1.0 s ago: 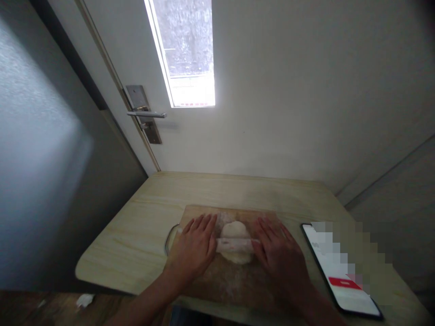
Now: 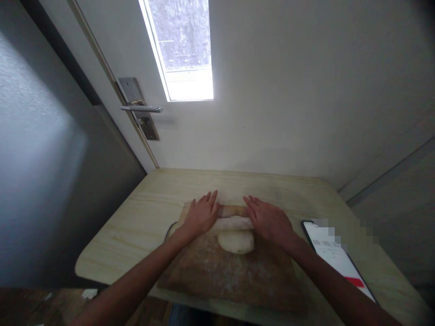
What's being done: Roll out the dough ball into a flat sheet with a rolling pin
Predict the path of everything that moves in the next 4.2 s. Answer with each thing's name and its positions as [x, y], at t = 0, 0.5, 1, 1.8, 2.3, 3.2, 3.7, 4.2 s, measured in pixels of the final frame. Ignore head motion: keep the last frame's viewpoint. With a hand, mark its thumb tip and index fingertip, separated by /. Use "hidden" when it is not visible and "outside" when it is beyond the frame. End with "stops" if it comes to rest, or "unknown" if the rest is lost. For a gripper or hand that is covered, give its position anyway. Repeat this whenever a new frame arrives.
wooden rolling pin: [235, 223] [235, 226] [238, 241] [236, 228] [233, 231] [233, 223] [235, 237] [234, 231]
left hand: [218, 209]/[217, 197] [220, 212]/[219, 199] [224, 223]/[226, 209] [225, 214]/[223, 202] [209, 218]/[208, 202] [210, 206]/[208, 193] [210, 217]/[211, 200] [209, 215]/[211, 201]
right hand: [250, 214]/[246, 205] [251, 216]/[245, 206] [256, 223]/[251, 215] [255, 215]/[250, 209] [259, 218]/[254, 201] [260, 214]/[254, 199] [262, 219]/[254, 203] [264, 218]/[256, 197]

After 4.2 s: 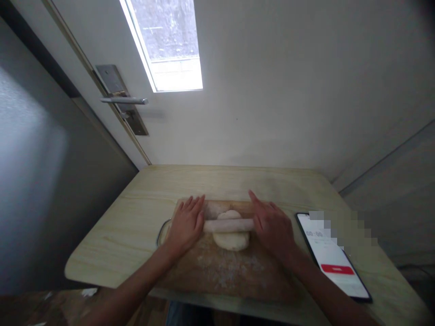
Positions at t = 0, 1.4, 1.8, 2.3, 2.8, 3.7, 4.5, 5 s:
wooden rolling pin: [228, 225] [229, 215] [229, 216] [230, 212] [230, 216] [231, 224] [232, 219] [229, 204]
pale dough ball: [231, 232] [232, 227] [232, 228] [232, 224] [232, 228] [232, 230] [232, 229] [230, 216]
left hand: [203, 211]/[204, 196] [204, 206]/[205, 191] [204, 209]/[206, 195] [206, 204]/[208, 194] [207, 210]/[208, 202] [209, 215]/[210, 202] [212, 210]/[214, 201] [211, 194]/[210, 199]
right hand: [258, 212]/[250, 191] [257, 207]/[250, 189] [257, 208]/[249, 190] [256, 207]/[250, 191] [257, 210]/[250, 192] [256, 218]/[248, 200] [253, 213]/[246, 198] [248, 195]/[243, 184]

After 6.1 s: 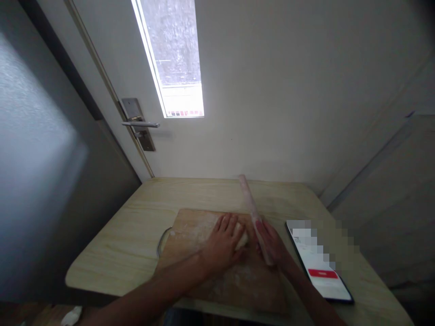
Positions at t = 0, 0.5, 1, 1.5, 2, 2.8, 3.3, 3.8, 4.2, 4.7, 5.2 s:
wooden rolling pin: [255, 218] [254, 220] [256, 220] [256, 220] [217, 229] [216, 242] [214, 242] [214, 227] [215, 233] [214, 241] [251, 222]
pale dough ball: [239, 238] [240, 233] [222, 217] [220, 232] [217, 235] [218, 234] [216, 234] [218, 236] [217, 233] [216, 228] [217, 227]
left hand: [246, 250]/[246, 226] [247, 245]/[244, 222] [217, 210]/[221, 204] [208, 225]/[208, 216] [207, 213]/[207, 204] [198, 234]/[201, 222] [199, 233]/[201, 218] [201, 203]/[199, 210] [202, 219]/[202, 211] [196, 238]/[199, 223] [204, 243]/[215, 209]
right hand: [257, 222]/[256, 231] [255, 224]/[254, 231] [259, 224]/[257, 233] [258, 225]/[256, 235] [227, 236]/[227, 223] [231, 244]/[229, 226] [226, 235]/[225, 215] [223, 209]/[226, 197] [224, 224]/[223, 210] [229, 243]/[224, 225] [258, 243]/[255, 242]

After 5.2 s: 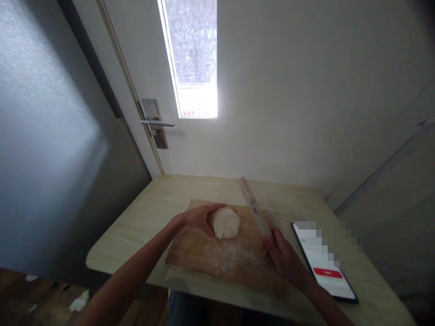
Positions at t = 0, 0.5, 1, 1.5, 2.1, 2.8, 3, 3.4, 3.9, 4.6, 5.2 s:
wooden rolling pin: [260, 220] [261, 228] [262, 227] [262, 227] [262, 226] [260, 229] [249, 221] [233, 233] [232, 237] [232, 236] [235, 224]
pale dough ball: [226, 223] [239, 233] [245, 239] [242, 234] [241, 236] [241, 233] [234, 236] stops
left hand: [213, 237]/[224, 206] [235, 257]/[230, 231] [248, 255]/[252, 225] [249, 246]/[243, 225] [246, 249]/[241, 232] [245, 244]/[241, 224] [222, 220]/[219, 201] [218, 222]/[212, 230] [216, 223]/[209, 236] [217, 221]/[208, 235] [221, 212]/[211, 223]
right hand: [266, 239]/[263, 238] [265, 235]/[262, 241] [266, 234]/[263, 239] [265, 235]/[262, 239] [265, 234]/[262, 238] [263, 235]/[261, 242] [260, 238]/[257, 233] [249, 239]/[250, 233] [249, 230]/[255, 242] [250, 227]/[256, 243] [251, 219]/[256, 232]

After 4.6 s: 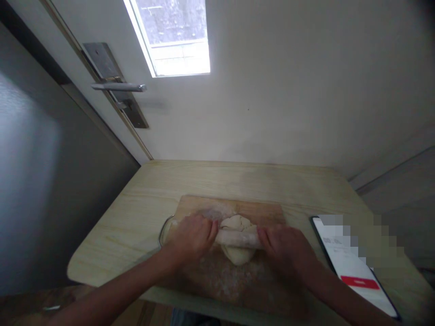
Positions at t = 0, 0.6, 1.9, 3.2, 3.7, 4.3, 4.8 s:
wooden rolling pin: [237, 238] [240, 225] [240, 239] [240, 245] [240, 230] [239, 244] [238, 226]
left hand: [217, 222]/[206, 236] [221, 212]/[209, 223] [217, 231]/[211, 235] [215, 237]/[211, 241] [220, 213]/[209, 229] [213, 238]/[210, 241] [218, 210]/[208, 224]
right hand: [260, 229]/[266, 244] [262, 222]/[266, 233] [265, 237]/[269, 240] [267, 245]/[269, 245] [262, 223]/[267, 235] [267, 245]/[268, 245] [260, 218]/[267, 231]

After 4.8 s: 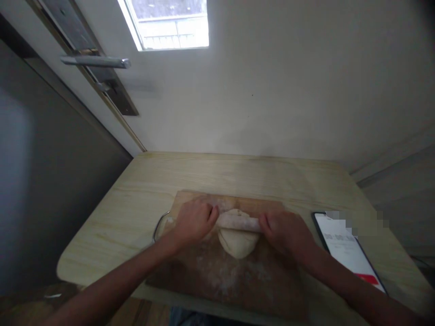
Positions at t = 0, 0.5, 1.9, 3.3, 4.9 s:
wooden rolling pin: [238, 223] [237, 229] [237, 234] [236, 229] hidden
left hand: [216, 207]/[206, 220] [214, 217]/[207, 223] [211, 230]/[207, 231] [212, 221]/[207, 224] [238, 260]/[243, 239]
right hand: [261, 215]/[267, 227] [263, 224]/[266, 228] [265, 236]/[264, 231] [263, 229]/[263, 229] unknown

